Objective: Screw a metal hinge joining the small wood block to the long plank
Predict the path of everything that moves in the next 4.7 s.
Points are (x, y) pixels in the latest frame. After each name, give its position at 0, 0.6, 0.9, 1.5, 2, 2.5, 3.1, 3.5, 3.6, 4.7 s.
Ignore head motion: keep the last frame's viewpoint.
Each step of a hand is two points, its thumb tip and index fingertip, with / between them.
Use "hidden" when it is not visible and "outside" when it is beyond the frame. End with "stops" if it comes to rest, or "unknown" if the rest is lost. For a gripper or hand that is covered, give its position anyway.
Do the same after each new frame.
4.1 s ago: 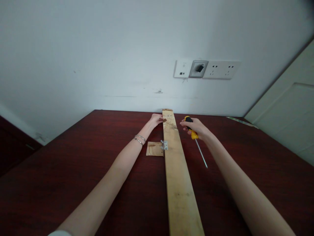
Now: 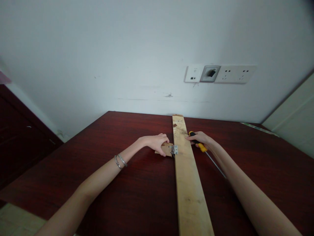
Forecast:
yellow and black screwdriver: (203, 149) (201, 148) (200, 142) (188, 151) stops
silver screw: hidden hidden hidden hidden hidden hidden (171, 145) (171, 145) (171, 145) (163, 139)
left hand: (165, 158)/(168, 146) (164, 158)/(168, 146) (165, 158)/(169, 146) (165, 157)/(168, 145) (165, 159)/(168, 145) (169, 153)/(168, 145) (168, 146)/(166, 147) (170, 146)/(171, 147) (170, 146)/(172, 147) (164, 141)/(166, 142)
right hand: (184, 139)/(189, 139) (182, 140)/(188, 139) (183, 136)/(187, 134) (174, 155)/(171, 146) (174, 154)/(173, 145) stops

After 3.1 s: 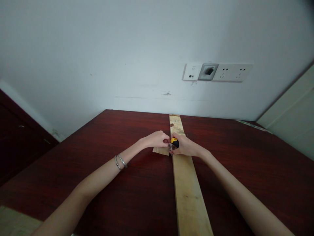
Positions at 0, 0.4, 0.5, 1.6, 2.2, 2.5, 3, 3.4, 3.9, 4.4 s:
silver screw: (169, 144) (170, 144) (170, 144) (162, 137) hidden hidden hidden (162, 137) stops
silver screw: hidden hidden hidden hidden (169, 150) (169, 150) (169, 150) (162, 139) (154, 137) hidden
left hand: (166, 144)/(164, 146) (168, 145)/(169, 145) (168, 145)/(170, 145) (162, 140)/(164, 140) (167, 152)/(169, 152) (169, 153)/(170, 152) (168, 152)/(169, 150) (159, 139)/(160, 137) (151, 137)/(152, 137) (159, 147)/(163, 137)

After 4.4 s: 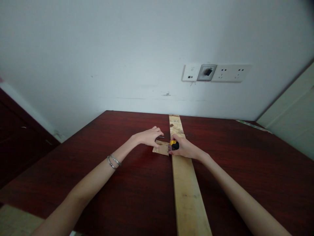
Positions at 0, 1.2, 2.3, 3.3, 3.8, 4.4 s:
yellow and black screwdriver: (186, 150) (186, 150) (187, 150) (192, 149) (188, 145) (184, 142)
left hand: (159, 147)/(162, 137) (164, 157)/(170, 140) stops
right hand: (171, 152)/(172, 144) (170, 153)/(172, 144) (172, 152)/(172, 144) (174, 144)/(176, 139) unknown

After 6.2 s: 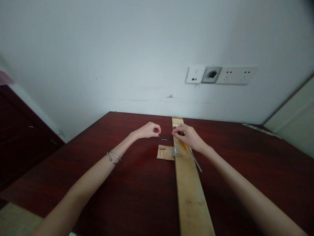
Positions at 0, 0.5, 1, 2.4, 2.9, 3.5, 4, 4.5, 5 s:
silver screw: (159, 136) (170, 134) (174, 134) (173, 146) (172, 146) (172, 148) (172, 148) (172, 148) (171, 136)
left hand: (157, 135)/(160, 135) (171, 132)/(175, 126) (175, 135)/(175, 127) (170, 161)/(169, 147) stops
right hand: (174, 134)/(172, 135) (171, 136)/(170, 137) (174, 136)/(173, 137) (174, 144)/(173, 146) (173, 145)/(172, 146) (173, 147)/(172, 148) (173, 147)/(172, 148) (173, 148)/(172, 148) (173, 135)/(170, 136)

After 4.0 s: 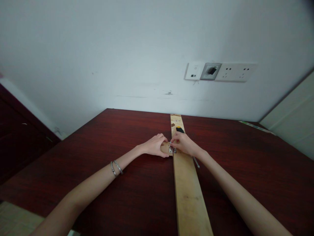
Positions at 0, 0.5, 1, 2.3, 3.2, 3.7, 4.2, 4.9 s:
silver screw: (170, 145) (170, 145) (169, 133) (161, 132) hidden hidden hidden hidden
right hand: (171, 143)/(171, 145) (171, 145)/(170, 145) (171, 132)/(168, 133) (164, 133)/(163, 133) (179, 140)/(177, 140) (175, 147)/(174, 146) (173, 149)/(172, 148) (172, 150)/(171, 149)

